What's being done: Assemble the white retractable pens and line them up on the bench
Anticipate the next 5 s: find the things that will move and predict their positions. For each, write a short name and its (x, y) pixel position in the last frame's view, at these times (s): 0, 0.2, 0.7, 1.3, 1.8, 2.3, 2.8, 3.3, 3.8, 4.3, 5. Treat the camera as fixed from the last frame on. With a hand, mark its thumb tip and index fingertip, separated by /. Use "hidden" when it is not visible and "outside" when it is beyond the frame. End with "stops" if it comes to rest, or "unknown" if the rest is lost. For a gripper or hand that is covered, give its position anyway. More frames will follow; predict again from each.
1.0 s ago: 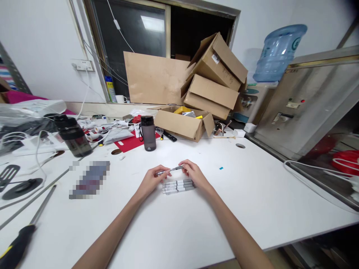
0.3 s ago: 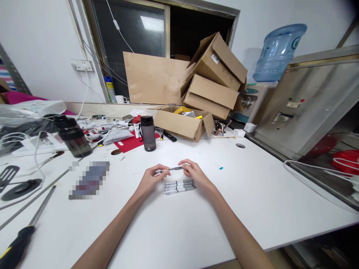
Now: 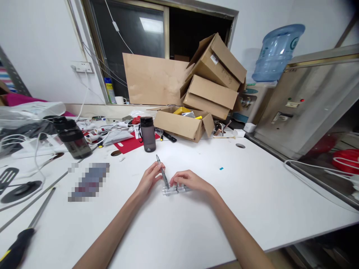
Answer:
white retractable pen with grey grip: (163, 173) (162, 175) (185, 168) (197, 164) (197, 164) (198, 163) (198, 162) (191, 157) (175, 174) (172, 167) (175, 180)
left hand: (162, 164)/(164, 169) (168, 169)/(171, 174) (164, 165)/(171, 173) (162, 167)/(166, 173) (163, 170)/(167, 175) (163, 170)/(167, 175) (164, 171)/(167, 175) (165, 170)/(168, 172) (172, 173)/(173, 174) (166, 168)/(167, 170) (168, 180)/(170, 181)
right hand: (175, 179)/(173, 187) (177, 169)/(172, 168) (196, 152)/(193, 156) (208, 153)/(209, 157) (209, 153)/(210, 157) (210, 152)/(210, 156) (210, 152)/(210, 156) (189, 159)/(187, 152) (174, 176)/(171, 173) (186, 165)/(183, 167) (186, 178)/(184, 180)

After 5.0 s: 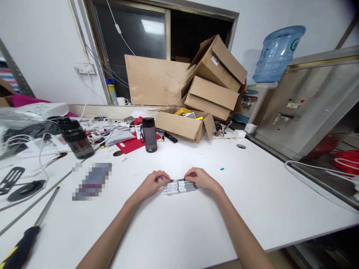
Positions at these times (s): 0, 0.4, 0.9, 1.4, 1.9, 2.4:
white retractable pen with grey grip: (176, 180) (177, 181) (179, 181) (180, 180) (178, 167) (179, 163)
bunch of white retractable pens: (179, 188) (179, 188) (179, 188) (180, 187) (178, 173) (178, 168)
left hand: (169, 180)/(171, 181) (169, 178)/(170, 181) (166, 170)/(170, 173) (170, 171)/(173, 169) (167, 159)/(172, 157) (170, 156)/(174, 155)
right hand: (187, 178)/(185, 180) (186, 175)/(185, 179) (189, 168)/(186, 172) (188, 169)/(184, 169) (188, 159)/(185, 157) (185, 156)/(182, 155)

